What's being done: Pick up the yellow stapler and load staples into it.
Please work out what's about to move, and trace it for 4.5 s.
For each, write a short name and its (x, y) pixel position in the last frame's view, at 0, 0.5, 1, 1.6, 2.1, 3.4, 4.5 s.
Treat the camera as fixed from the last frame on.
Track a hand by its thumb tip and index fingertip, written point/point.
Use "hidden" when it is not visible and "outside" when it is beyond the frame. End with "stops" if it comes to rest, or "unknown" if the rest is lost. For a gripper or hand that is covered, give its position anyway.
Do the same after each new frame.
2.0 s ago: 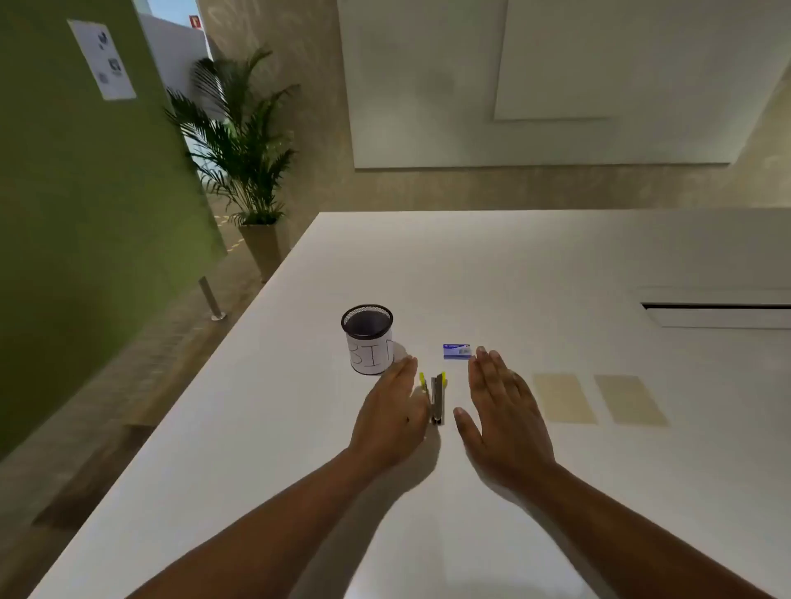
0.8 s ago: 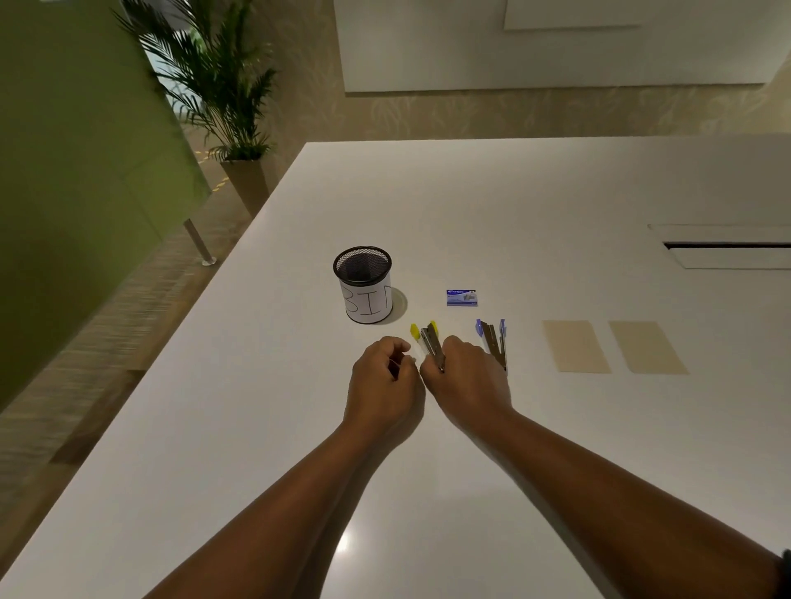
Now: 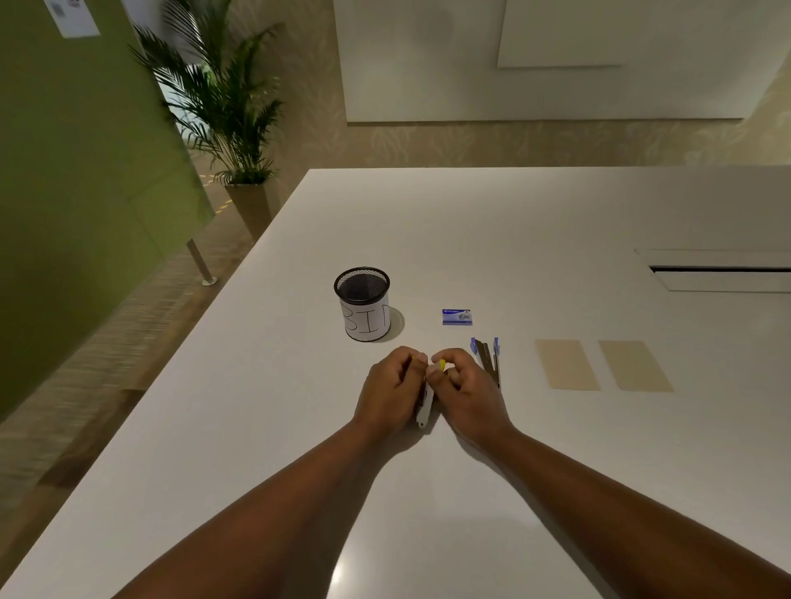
yellow stapler: (429, 395) (441, 389) (426, 386) (444, 385) (437, 390) (445, 418) (443, 420)
left hand: (422, 356)/(426, 372) (415, 356)/(414, 375) (392, 353)/(408, 350) (421, 353)/(426, 347) (428, 358)/(431, 368) (418, 367)/(444, 359) (423, 375)/(440, 381)
right hand: (429, 364)/(431, 367) (441, 367)/(440, 382) (435, 391)/(452, 391) (456, 405)/(457, 409) (445, 409)/(438, 369) (443, 394)/(438, 367) (442, 390)/(437, 374)

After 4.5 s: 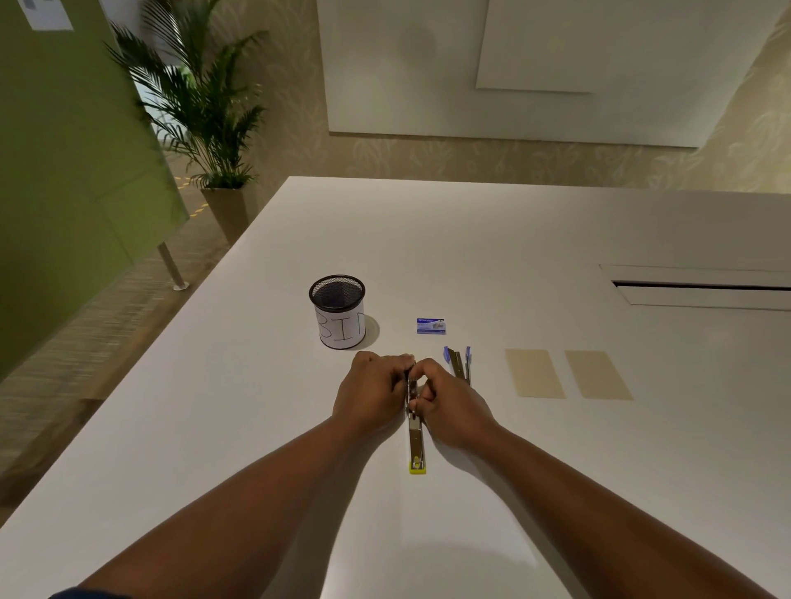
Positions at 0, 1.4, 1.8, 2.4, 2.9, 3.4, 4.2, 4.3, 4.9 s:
left hand: (396, 383)/(412, 388) (437, 333)/(436, 322) (432, 333)/(433, 325) (430, 329)/(430, 317) stops
right hand: (414, 398)/(410, 381) (454, 324)/(445, 320) (447, 336)/(442, 329) (462, 332)/(448, 327) (448, 327)/(446, 327) (453, 325)/(448, 327) (456, 318)/(448, 318) (458, 323)/(453, 325) (445, 328)/(444, 329)

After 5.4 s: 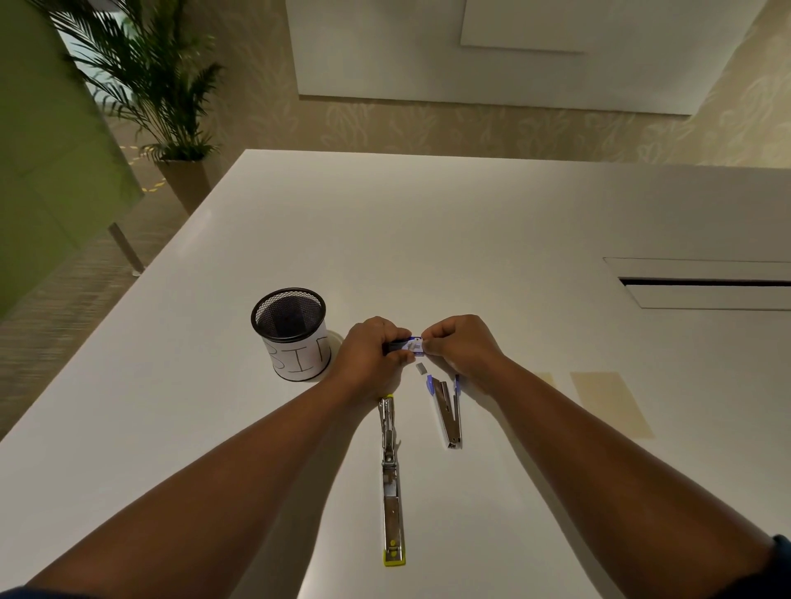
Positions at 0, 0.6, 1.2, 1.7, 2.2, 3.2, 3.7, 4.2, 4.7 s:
small strip of staples: (421, 368) (421, 367) (411, 372) (399, 377) hidden hidden hidden hidden hidden
left hand: (411, 352)/(410, 331) (411, 354)/(408, 329) (389, 346)/(400, 337) (395, 376)/(404, 376) (375, 394)/(379, 385) (385, 418)/(393, 419) (384, 417)/(393, 422) (380, 424)/(383, 394) (382, 406)/(384, 397)
right hand: (422, 347)/(421, 348) (422, 362)/(431, 367) (414, 354)/(418, 357) (402, 387)/(402, 385) (373, 449)/(386, 430) (381, 446)/(394, 446) stops

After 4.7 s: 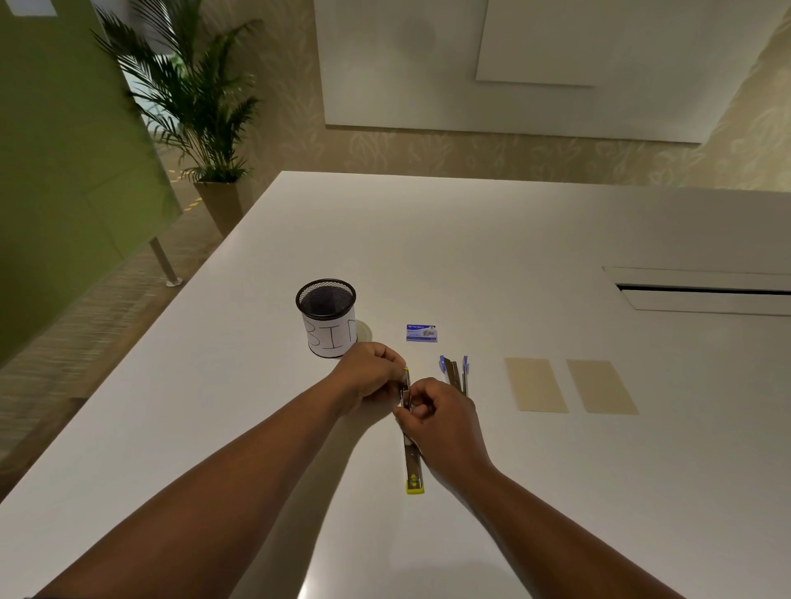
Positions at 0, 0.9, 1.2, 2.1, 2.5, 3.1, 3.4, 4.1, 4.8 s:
yellow stapler: (410, 442) (411, 438) (411, 437) (414, 416) (402, 395) (402, 381) (404, 377) (406, 404) (405, 403)
left hand: (400, 379)/(402, 373) (398, 374)/(398, 377) (403, 375)/(399, 376) (402, 367)/(398, 370) (388, 371)/(388, 360) (400, 372)/(393, 358) (392, 357)/(404, 359) (405, 358)/(400, 384) (398, 353)/(394, 385)
right hand: (398, 409)/(411, 408) (402, 406)/(409, 417) (402, 407)/(397, 397) (413, 427)/(431, 441) (416, 417)/(425, 421) (411, 383)/(412, 394) (401, 389)/(406, 364) (396, 408)/(404, 409) (391, 406)/(400, 405)

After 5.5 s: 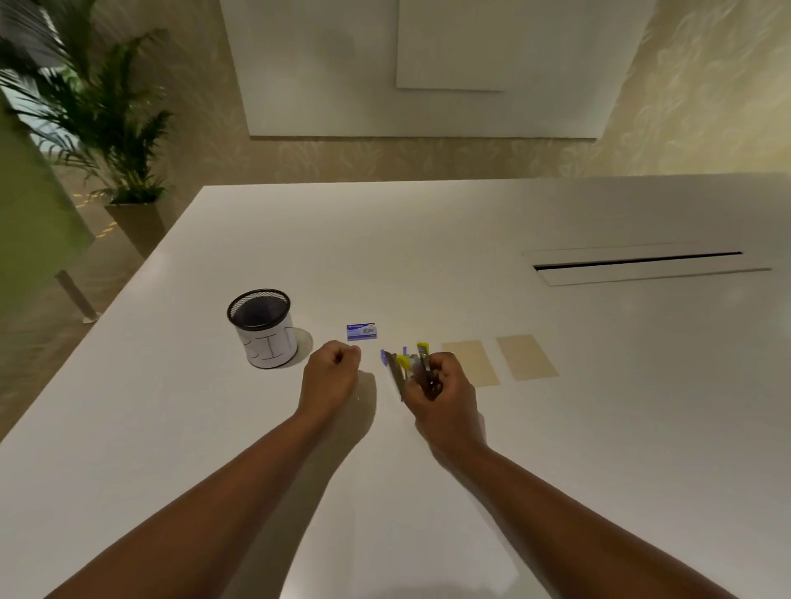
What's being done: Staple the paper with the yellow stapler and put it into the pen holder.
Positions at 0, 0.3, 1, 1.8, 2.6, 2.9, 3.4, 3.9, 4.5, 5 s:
yellow stapler: (418, 368) (492, 354) (529, 360) (477, 332) (413, 328) (416, 334) (428, 325) (423, 332) (423, 329) (415, 334)
beige paper slip: (473, 362) (473, 362) (486, 362) (416, 335) (370, 342) (374, 348) (368, 343) (370, 349) (365, 362) (360, 365)
left hand: (359, 347)/(365, 363) (453, 345)/(450, 328) (484, 378)/(467, 340) (421, 342)/(415, 336) (384, 346)/(369, 345) (377, 353)/(363, 350) (368, 344)/(361, 332) (366, 347)/(364, 337) (362, 335)/(360, 336) (349, 333)/(356, 342)
right hand: (414, 381)/(426, 369) (476, 370)/(484, 365) (507, 372)/(512, 371) (436, 331)/(438, 338) (382, 338)/(387, 349) (384, 347)/(391, 357) (379, 343)/(395, 346) (378, 346)/(381, 353) (379, 340)/(384, 349) (378, 350)/(378, 357)

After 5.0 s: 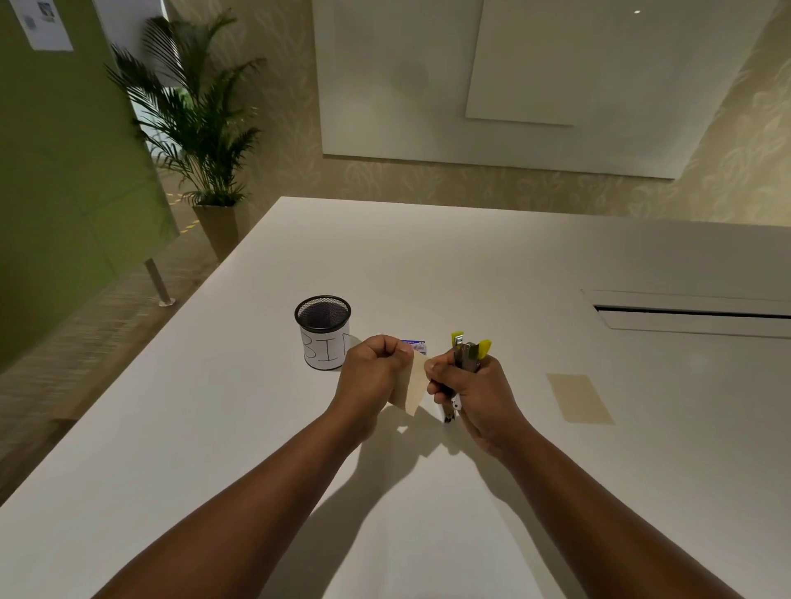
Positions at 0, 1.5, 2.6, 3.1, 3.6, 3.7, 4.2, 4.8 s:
yellow stapler: (468, 357) (481, 350) (435, 386) (431, 394) (431, 397) (432, 398) (438, 404) (464, 377)
beige paper slip: (412, 379) (423, 357) (430, 348) (429, 354) (428, 358) (428, 358) (431, 365) (418, 345)
left hand: (404, 347)/(411, 357) (399, 342)/(392, 368) (407, 352)/(415, 337) (405, 361)/(418, 345) (402, 365)/(416, 348) (403, 365)/(416, 349) (407, 373)/(420, 355) (395, 353)/(403, 337)
right hand: (430, 367)/(429, 374) (442, 354)/(445, 362) (425, 357)/(420, 355) (420, 363)/(414, 359) (418, 365)/(412, 363) (417, 365)/(413, 364) (422, 367)/(419, 367) (446, 367)/(456, 372)

